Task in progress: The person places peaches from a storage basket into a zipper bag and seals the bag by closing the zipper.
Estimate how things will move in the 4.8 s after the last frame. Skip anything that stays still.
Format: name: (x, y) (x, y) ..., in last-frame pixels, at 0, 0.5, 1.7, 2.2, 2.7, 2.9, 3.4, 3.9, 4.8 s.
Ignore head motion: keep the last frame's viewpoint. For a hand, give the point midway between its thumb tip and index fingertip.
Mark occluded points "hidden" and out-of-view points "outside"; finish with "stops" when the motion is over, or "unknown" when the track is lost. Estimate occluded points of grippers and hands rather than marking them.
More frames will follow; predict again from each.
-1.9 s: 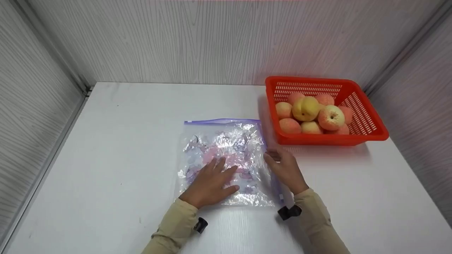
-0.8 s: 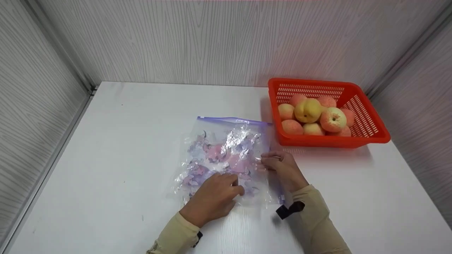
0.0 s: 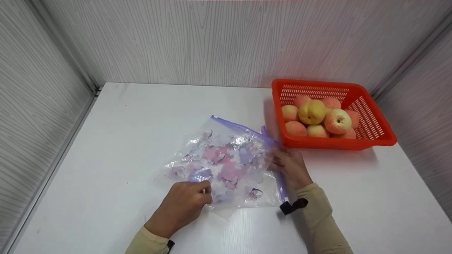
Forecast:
left hand: (205, 195) (182, 178) (231, 158) (255, 148) (253, 142) (250, 136) (253, 136) (251, 137) (235, 141)
right hand: (269, 146) (266, 156) (255, 156) (253, 146) (254, 140) (254, 137) (254, 134) (253, 133) (254, 143)

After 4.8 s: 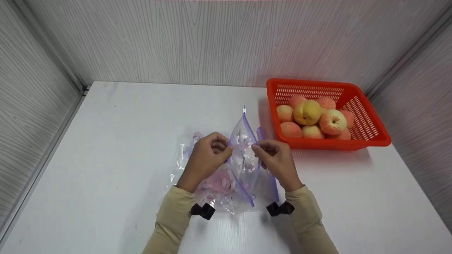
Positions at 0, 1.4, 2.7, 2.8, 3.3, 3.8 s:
pink and cream peach: (333, 122) (333, 122) (333, 122) (331, 119) (334, 118) (321, 109)
left hand: (229, 143) (207, 142) (219, 138) stops
right hand: (249, 145) (262, 143) (326, 112) (325, 115) (328, 113) (317, 102)

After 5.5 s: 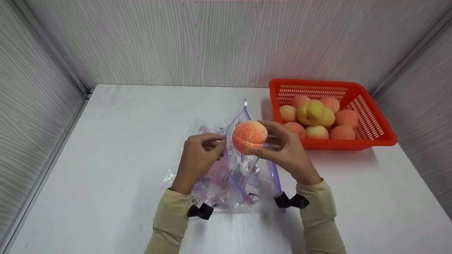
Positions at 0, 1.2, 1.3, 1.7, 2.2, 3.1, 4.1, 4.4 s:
clear printed zipper bag with purple seal: (225, 168) (223, 167) (223, 167) (215, 165) (214, 164) (224, 160) (230, 161) (229, 160)
pink and cream peach: (250, 138) (248, 143) (244, 145) (211, 165) stops
left hand: (224, 138) (223, 138) (223, 138) (219, 137) (216, 134) (191, 124) (213, 131) (212, 130)
right hand: (251, 134) (247, 137) (249, 135) (256, 129) (246, 159) (264, 128) (319, 84) (306, 97)

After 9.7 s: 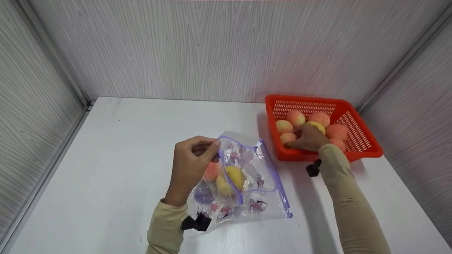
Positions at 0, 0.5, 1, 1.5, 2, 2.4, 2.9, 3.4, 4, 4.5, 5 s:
clear printed zipper bag with purple seal: (228, 179) (228, 179) (228, 179) (228, 179) (228, 179) (228, 179) (226, 179) (226, 179) (227, 177) (237, 171) (240, 174)
pink and cream peach: (211, 171) (211, 171) (211, 171) (211, 171) (211, 171) (211, 171) (211, 171) (211, 171) (204, 169) (214, 172) (224, 175)
yellow peach: (230, 181) (230, 181) (230, 181) (230, 181) (230, 181) (230, 181) (230, 181) (230, 181) (235, 171) (246, 161) (249, 167)
pale cream peach with pink blush: hidden (299, 127) (296, 126) (275, 145) (260, 158) (255, 164) (222, 186) (222, 186) (222, 182) (226, 180) (233, 187)
left hand: (218, 141) (218, 141) (218, 140) (217, 140) (217, 140) (218, 140) (216, 139) (215, 139) (208, 134) (200, 122) (208, 130)
right hand: (283, 136) (299, 121) (301, 121) (281, 140) (264, 155) (258, 162) (263, 152) (270, 156) (266, 165) (274, 123) (276, 125)

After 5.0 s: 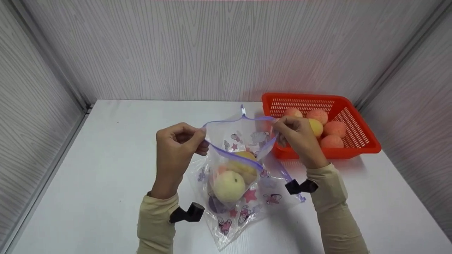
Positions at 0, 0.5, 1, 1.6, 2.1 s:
pink and cream peach: (305, 142) (305, 142) (305, 142) (302, 140) (306, 114)
right hand: (271, 124) (287, 115) (300, 121) (296, 134) (305, 109)

